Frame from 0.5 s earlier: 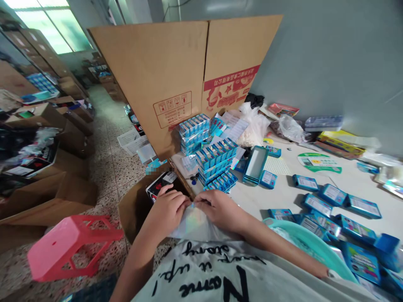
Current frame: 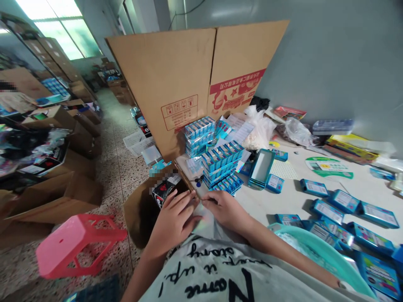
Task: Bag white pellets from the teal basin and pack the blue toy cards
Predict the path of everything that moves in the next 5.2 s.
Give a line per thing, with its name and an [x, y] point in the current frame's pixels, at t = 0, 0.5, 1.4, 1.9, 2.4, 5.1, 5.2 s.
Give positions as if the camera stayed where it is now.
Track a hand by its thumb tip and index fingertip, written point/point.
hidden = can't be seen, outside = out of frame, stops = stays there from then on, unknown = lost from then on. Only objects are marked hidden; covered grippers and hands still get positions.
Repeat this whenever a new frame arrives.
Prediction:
holographic sticker sheet: [205, 220] [206, 206] [305, 253] [302, 250] [302, 250] [236, 193] [230, 197]
left hand: [198, 217]/[201, 201] [201, 226]/[207, 223] [216, 194]/[211, 185] [220, 190]/[217, 186] [218, 190]/[216, 187] [240, 202]/[243, 191] [226, 192]/[237, 189]
right hand: [204, 201]/[204, 209] [215, 194]/[212, 198] [291, 222]/[286, 211] [223, 200]/[222, 206] [219, 198]/[221, 204] unknown

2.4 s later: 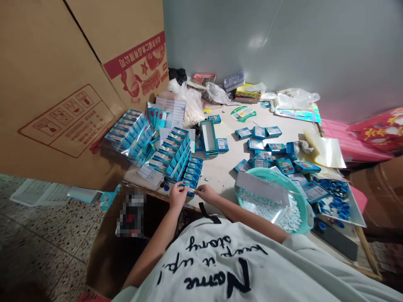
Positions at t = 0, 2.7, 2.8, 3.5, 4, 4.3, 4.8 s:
holographic sticker sheet: [262, 189] [207, 194] [203, 198] [216, 203] [228, 206] [232, 204] [253, 181]
left hand: [188, 186]/[184, 184] [218, 208]/[213, 188] [200, 210]/[207, 190] [207, 203]/[198, 188] [219, 204]/[226, 194] [216, 204]/[223, 192] [208, 195]/[201, 194]

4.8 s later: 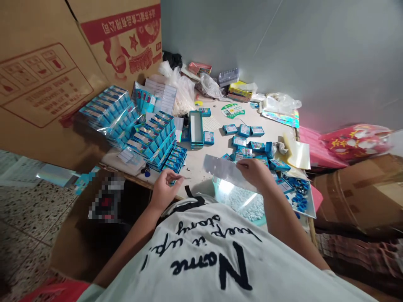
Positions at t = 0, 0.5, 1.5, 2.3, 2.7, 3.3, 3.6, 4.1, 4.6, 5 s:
holographic sticker sheet: [228, 172] [231, 181] [231, 181] [231, 181] [227, 177] [185, 181] [175, 199] [165, 207] [229, 179] [251, 185]
small holographic sticker: [181, 178] [174, 170] [173, 172] hidden hidden hidden hidden hidden hidden hidden
small holographic sticker: hidden hidden hidden hidden hidden hidden hidden hidden [167, 186] [169, 170]
left hand: [182, 179]/[176, 178] [174, 168]/[167, 162] [170, 168]/[171, 169] [162, 178]/[167, 178] [164, 177]/[167, 178] [180, 178]/[179, 168] [158, 190]/[147, 171] [147, 222]/[139, 205] [171, 184]/[167, 182] [177, 170]/[170, 167]
right hand: [237, 165]/[235, 168] [183, 171]/[182, 166] [176, 172]/[179, 171] [186, 171]/[184, 173] [236, 174]/[232, 173] [195, 189]/[190, 165] [175, 185]/[160, 184] [154, 195]/[147, 192] [227, 163]/[222, 162] [215, 173]/[215, 159]

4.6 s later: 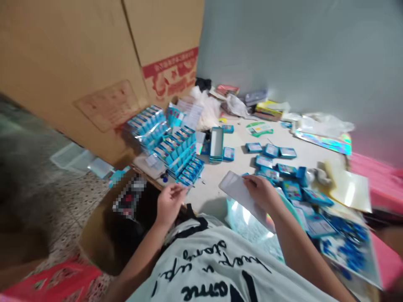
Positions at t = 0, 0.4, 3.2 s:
holographic sticker sheet: [246, 198] [270, 209] [201, 175]
small holographic sticker: [181, 190] [184, 176] hidden
left hand: [185, 190]/[181, 187] [192, 177]/[186, 174] [194, 171]/[203, 172]
right hand: [244, 180]/[239, 178] [230, 188]/[231, 174] [221, 181]/[206, 175]

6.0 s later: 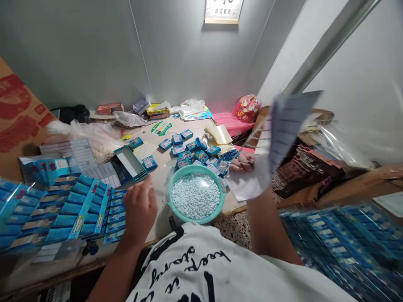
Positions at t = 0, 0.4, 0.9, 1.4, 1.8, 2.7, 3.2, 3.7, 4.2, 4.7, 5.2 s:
holographic sticker sheet: [274, 147] [198, 165] [146, 217] [96, 247] [95, 233] [186, 194] [184, 192] [184, 192] [184, 192] [184, 192] [180, 189]
small holographic sticker: hidden hidden hidden hidden hidden [81, 230] [88, 222] [121, 211] [126, 211] hidden hidden
left hand: [155, 189]/[156, 175] [170, 181]/[168, 171] [134, 208]/[139, 195] [108, 243]/[110, 226] [107, 268]/[110, 265] [91, 222]/[80, 224] [96, 216]/[84, 214] [113, 208]/[111, 207] [117, 209]/[119, 207] [114, 214]/[119, 206] [125, 248]/[132, 240]
right hand: [252, 151]/[243, 169] [216, 167]/[218, 178] [142, 204]/[148, 211] [107, 227]/[110, 236] [107, 213]/[114, 219] [192, 188]/[194, 187] [114, 206]/[119, 204] [126, 207]/[132, 210] [130, 207]/[133, 211] [126, 212]/[132, 218] [182, 188]/[179, 181]

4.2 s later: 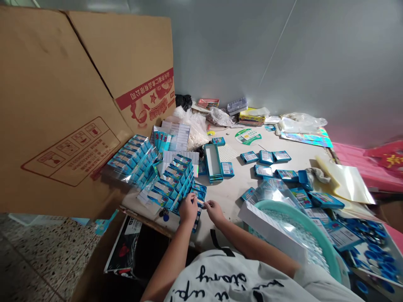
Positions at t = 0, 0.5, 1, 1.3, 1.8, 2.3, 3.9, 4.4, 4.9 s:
holographic sticker sheet: [272, 232] [272, 232] [267, 223] [271, 224] [227, 232] [189, 255] [195, 282] [259, 256] [287, 244]
small holographic sticker: hidden hidden hidden hidden hidden hidden hidden [182, 272] [191, 209]
left hand: [195, 197]/[195, 195] [193, 200]/[197, 195] [202, 247]/[209, 244] [220, 240]/[225, 235] [209, 241]/[202, 218] [161, 273]/[166, 256] outside/[220, 292] [192, 268]/[182, 271] [202, 210]/[184, 197]
right hand: [203, 201]/[203, 206] [200, 204]/[202, 213] [271, 225]/[267, 212] [285, 222]/[271, 218] [239, 244]/[229, 221] [221, 231]/[220, 227] [213, 260]/[205, 238] unknown

